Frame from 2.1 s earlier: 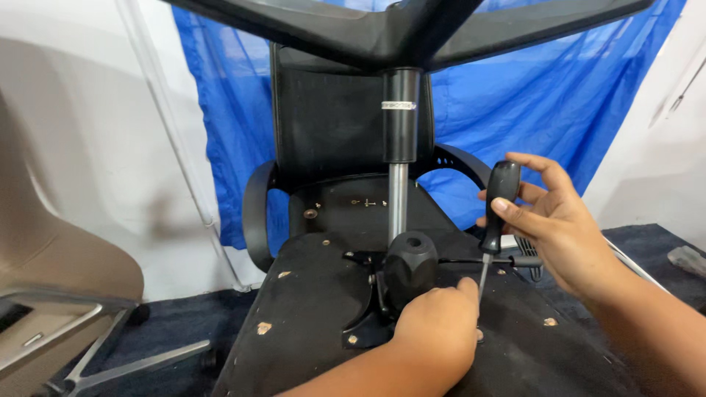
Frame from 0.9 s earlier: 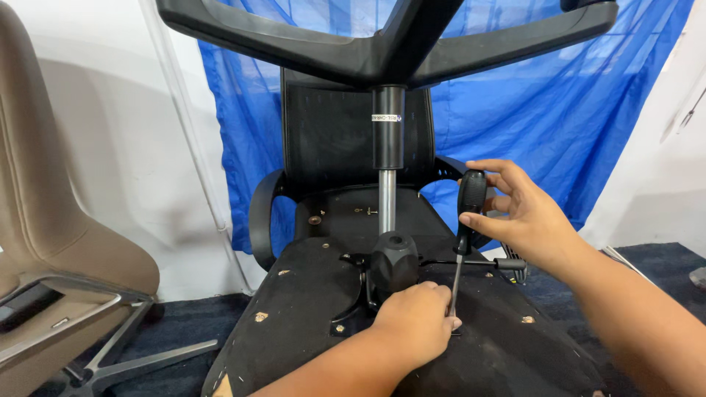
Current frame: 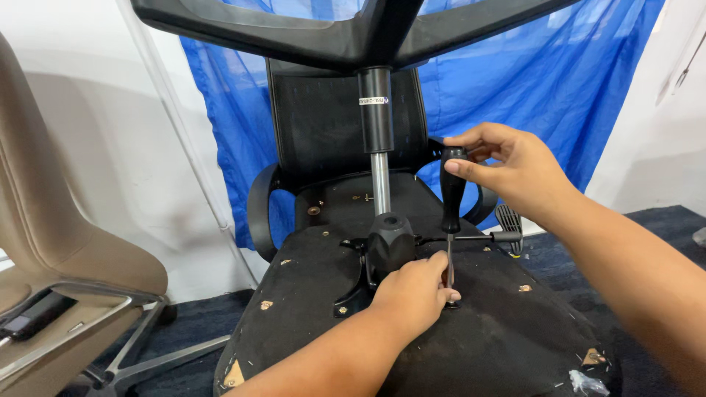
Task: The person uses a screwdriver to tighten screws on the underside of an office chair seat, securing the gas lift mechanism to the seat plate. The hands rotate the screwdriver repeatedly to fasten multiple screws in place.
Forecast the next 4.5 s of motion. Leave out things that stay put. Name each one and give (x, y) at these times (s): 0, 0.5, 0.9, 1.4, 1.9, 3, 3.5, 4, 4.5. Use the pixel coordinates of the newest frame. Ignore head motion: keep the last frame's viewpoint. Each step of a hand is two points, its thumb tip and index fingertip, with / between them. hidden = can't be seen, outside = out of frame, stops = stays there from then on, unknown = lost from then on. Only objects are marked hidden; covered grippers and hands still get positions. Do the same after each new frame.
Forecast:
right hand: (452, 170)/(449, 148) (447, 169)/(456, 150) (448, 168)/(468, 150) (463, 158)/(454, 148) (465, 157)/(456, 142) (458, 167)/(449, 139) (459, 166)/(451, 140) (455, 169)/(459, 140) (458, 166)/(460, 139)

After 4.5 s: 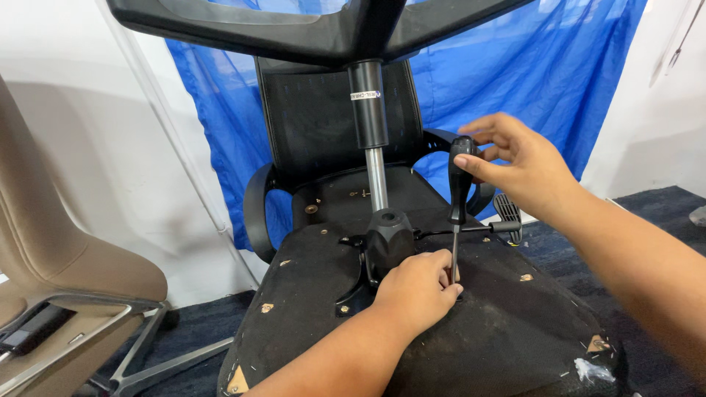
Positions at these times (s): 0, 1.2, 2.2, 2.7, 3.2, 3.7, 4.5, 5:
right hand: (461, 163)/(463, 135) (470, 150)/(481, 146) (478, 154)/(477, 143) (474, 146)/(469, 141) (470, 152)/(465, 141) (461, 160)/(448, 137) (460, 167)/(459, 144) (463, 160)/(455, 139)

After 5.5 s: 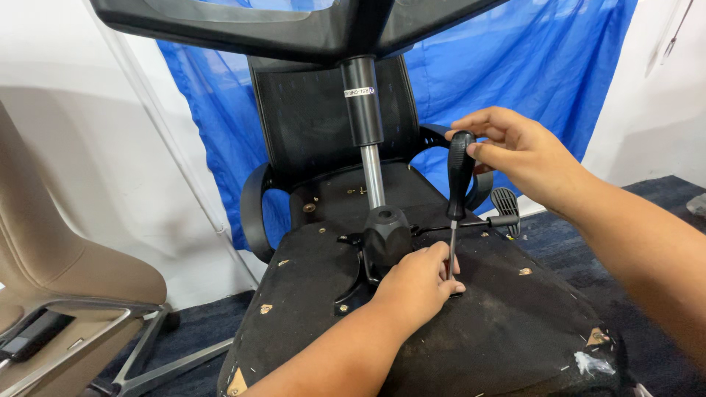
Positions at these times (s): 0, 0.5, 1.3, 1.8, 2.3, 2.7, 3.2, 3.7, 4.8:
right hand: (472, 147)/(452, 132) (453, 160)/(453, 138) (454, 159)/(452, 135) (459, 160)/(467, 142) (446, 165)/(459, 144) (444, 167)/(443, 141) (448, 167)/(444, 138) (452, 158)/(446, 140) (451, 156)/(460, 144)

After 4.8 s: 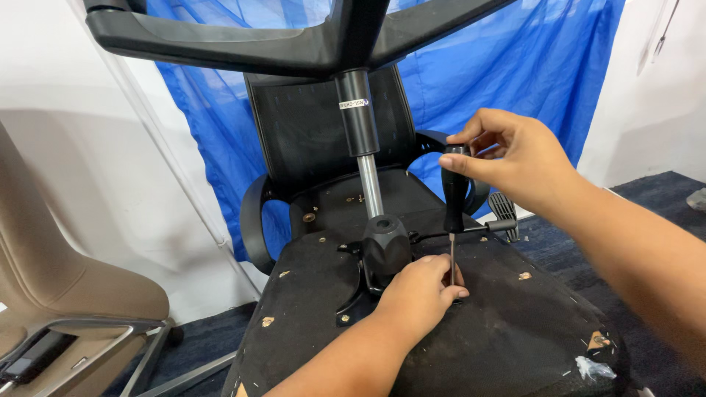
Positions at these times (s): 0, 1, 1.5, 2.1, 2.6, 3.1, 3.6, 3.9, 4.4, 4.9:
left hand: (467, 296)/(454, 285) (462, 297)/(454, 289) (460, 295)/(457, 278) (454, 294)/(459, 277) (452, 298)/(460, 281) (450, 297)/(458, 280) (453, 295)/(452, 281) (460, 292)/(446, 278) (451, 298)/(452, 288) (455, 296)/(451, 288)
right hand: (445, 164)/(454, 151) (461, 149)/(459, 146) (463, 151)/(447, 141) (457, 152)/(456, 148) (450, 167)/(463, 149) (447, 170)/(460, 145) (460, 159)/(454, 136) (455, 162)/(448, 137) (461, 146)/(462, 138) (458, 156)/(464, 143)

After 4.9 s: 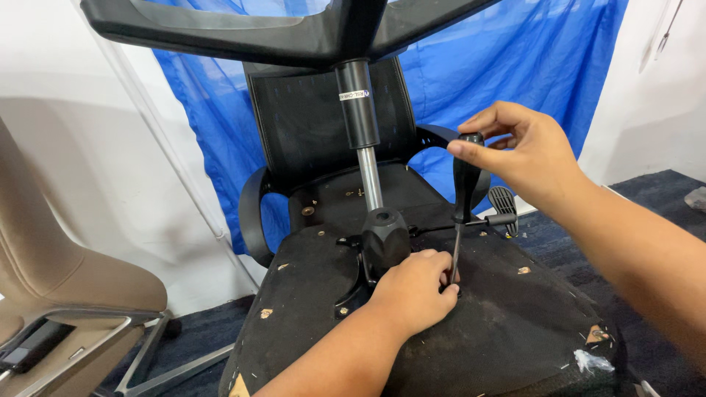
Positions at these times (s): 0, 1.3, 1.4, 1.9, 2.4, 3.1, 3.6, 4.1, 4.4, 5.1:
left hand: (454, 291)/(451, 283) (460, 296)/(458, 292) (461, 296)/(461, 290) (466, 295)/(455, 288) (461, 293)/(462, 283) (461, 272)/(466, 267) (461, 283)/(459, 269) (461, 293)/(460, 276) stops
right hand: (460, 150)/(465, 138) (458, 178)/(462, 143) (459, 168)/(459, 127) (474, 158)/(462, 134) (463, 167)/(471, 136) (467, 155)/(457, 133) (458, 175)/(463, 135) (465, 160)/(465, 125) (464, 163)/(466, 132) (461, 172)/(465, 136)

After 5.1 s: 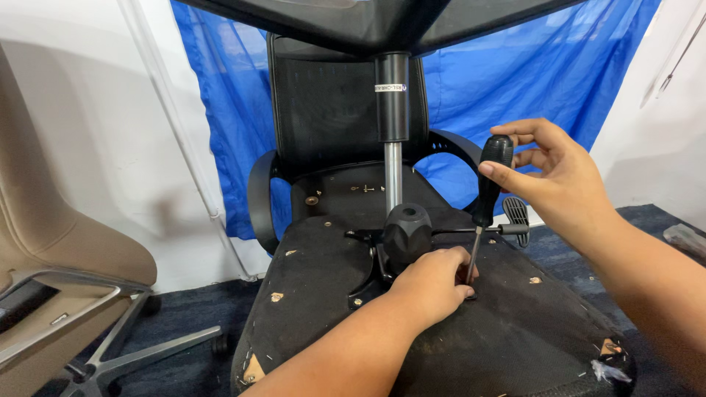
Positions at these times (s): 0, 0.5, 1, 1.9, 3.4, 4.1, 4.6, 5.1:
left hand: (472, 294)/(469, 277) (472, 295)/(469, 278) (478, 277)/(477, 267) (471, 231)/(471, 214) (464, 228)/(472, 224) (472, 293)/(468, 267) (471, 294)/(465, 283) (453, 282)/(462, 273)
right hand: (491, 173)/(497, 138) (506, 159)/(504, 117) (501, 156)/(498, 133) (487, 168)/(488, 140) (486, 177)/(487, 145) (491, 168)/(488, 134) (483, 176)/(489, 139) (490, 170)/(500, 132)

